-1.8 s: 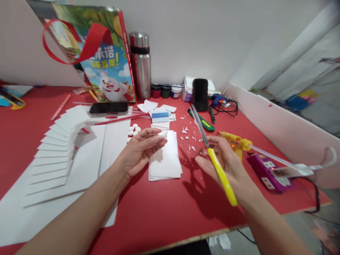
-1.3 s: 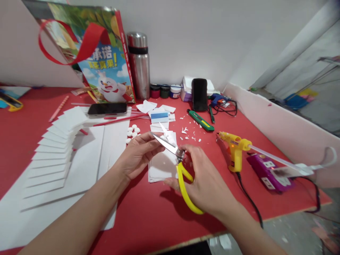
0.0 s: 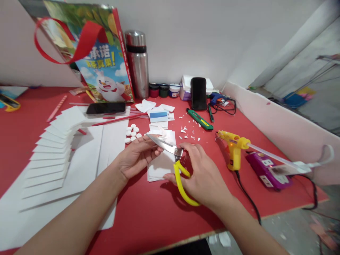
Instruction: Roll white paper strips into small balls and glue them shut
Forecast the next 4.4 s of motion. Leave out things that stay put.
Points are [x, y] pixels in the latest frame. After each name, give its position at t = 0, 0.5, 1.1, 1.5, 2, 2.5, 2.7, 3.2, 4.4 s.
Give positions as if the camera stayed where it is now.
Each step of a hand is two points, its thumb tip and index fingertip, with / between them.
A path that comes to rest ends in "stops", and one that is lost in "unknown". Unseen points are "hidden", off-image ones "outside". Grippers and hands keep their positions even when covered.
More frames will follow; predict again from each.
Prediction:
scissors with yellow and red handles: [179, 160] [179, 161] [197, 155] [187, 160] [182, 163] [182, 163] [182, 164] [198, 157] [183, 165]
left hand: [159, 142]/[157, 140] [160, 143]/[158, 141] [161, 143]/[162, 139] [161, 144]/[160, 138] [162, 146]/[163, 139] [163, 145]/[162, 143] [163, 145]/[162, 145] [164, 145]/[165, 140] [162, 144]/[162, 138]
right hand: [170, 170]/[180, 147] [169, 168]/[178, 148] [181, 160]/[187, 150] [174, 170]/[184, 149] [172, 173]/[180, 150] [169, 172]/[179, 155] [170, 173]/[180, 153] [185, 158]/[189, 153] [172, 171]/[180, 153]

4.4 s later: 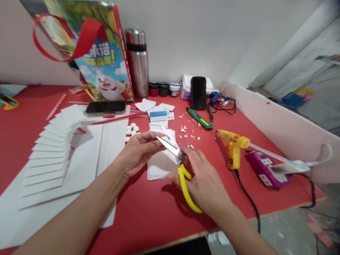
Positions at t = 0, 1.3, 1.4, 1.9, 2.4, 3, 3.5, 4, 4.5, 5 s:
scissors with yellow and red handles: [183, 164] [201, 156] [199, 158] [185, 165] [187, 167] [185, 166] [184, 166] [184, 166] [202, 151] [190, 146]
right hand: [172, 169]/[180, 152] [185, 159]/[195, 151] [183, 162]/[193, 151] [174, 171]/[184, 154] [177, 171]/[185, 157] [174, 169]/[183, 154] [174, 168]/[182, 153] [176, 168]/[182, 155] [202, 153]/[207, 151] [189, 151]/[196, 151]

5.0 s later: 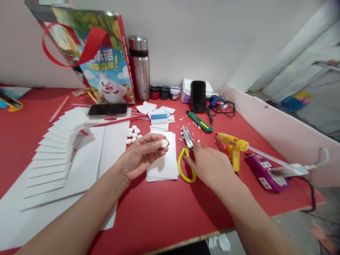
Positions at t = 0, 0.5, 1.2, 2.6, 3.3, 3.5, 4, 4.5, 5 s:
scissors with yellow and red handles: [190, 149] [190, 149] [194, 149] [187, 170] [194, 172] [202, 166] [197, 167] [187, 169] [187, 170]
small white paper roll: [165, 143] [169, 145] [165, 143] [169, 146] [172, 150] [170, 150] [167, 146] stops
left hand: [164, 144]/[164, 139] [167, 145]/[170, 140] [164, 144]/[165, 138] [169, 151]/[168, 146] [170, 151]/[170, 147] [168, 150]/[170, 146] [165, 149]/[167, 142] [166, 151]/[167, 146] [164, 153]/[164, 149]
right hand: [189, 154]/[196, 154] [182, 151]/[181, 147] [196, 158]/[201, 152] [180, 178]/[187, 159] [187, 172]/[192, 163] [190, 168]/[200, 159] [183, 177]/[194, 157] [175, 180]/[186, 157] [178, 178]/[187, 159]

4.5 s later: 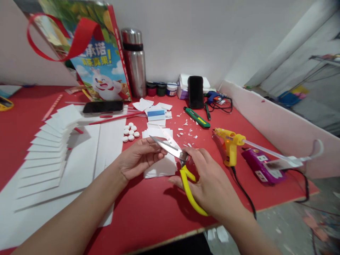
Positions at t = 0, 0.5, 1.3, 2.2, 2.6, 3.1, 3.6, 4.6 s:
scissors with yellow and red handles: [184, 164] [184, 165] [199, 158] [186, 166] [186, 167] [185, 168] [200, 153] [190, 150]
small white paper roll: [164, 143] [163, 144] [164, 143] [165, 145] [165, 146] [165, 146] [165, 145] [131, 134]
left hand: [163, 147]/[164, 141] [161, 149]/[161, 145] [161, 145]/[164, 139] [164, 148]/[165, 144] [165, 149]/[164, 146] [166, 148]/[165, 146] [163, 145]/[166, 141] [134, 134]/[134, 133]
right hand: [172, 176]/[183, 152] [175, 173]/[184, 155] [187, 160]/[196, 152] [172, 176]/[183, 153] [173, 179]/[184, 155] [176, 176]/[185, 155] [193, 158]/[199, 151] [190, 152]/[195, 151]

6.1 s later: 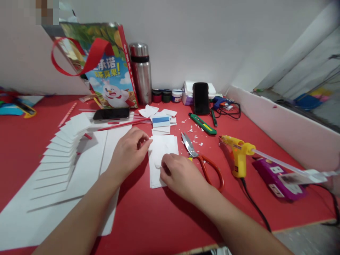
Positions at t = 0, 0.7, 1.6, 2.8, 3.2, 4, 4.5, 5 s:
white paper sheet: [163, 156] [195, 132] [156, 150] [171, 158] [175, 157] [169, 160] [173, 163] [177, 162]
left hand: [149, 139]/[147, 143] [158, 150]/[161, 150] [156, 144]/[164, 147] [160, 144]/[160, 144] [154, 143]/[160, 142] [160, 147]/[159, 137] [161, 149]/[163, 140] [158, 152]/[165, 141]
right hand: [165, 167]/[165, 168] [209, 126]/[207, 128] [181, 154]/[163, 151] [170, 149]/[167, 141] [178, 145]/[175, 143] [177, 143]/[175, 144] [170, 146]/[169, 148] [174, 143]/[173, 149]

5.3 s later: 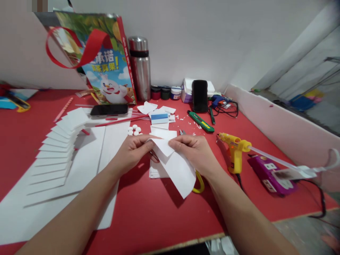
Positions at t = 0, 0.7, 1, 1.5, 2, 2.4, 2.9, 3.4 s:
white paper sheet: [176, 164] [177, 167] [173, 165] [174, 155] [177, 151] [172, 155] stops
left hand: [156, 143]/[162, 140] [161, 149]/[164, 146] [162, 145]/[162, 150] [153, 145]/[160, 142] [156, 141]/[159, 137] [160, 145]/[162, 144] [163, 149]/[164, 146] [154, 143]/[160, 136]
right hand: [169, 142]/[169, 147] [169, 146]/[170, 152] [164, 152]/[168, 151] [177, 147]/[173, 143] [185, 138]/[181, 139] [170, 145]/[169, 140] [166, 148]/[166, 150] [170, 148]/[164, 142]

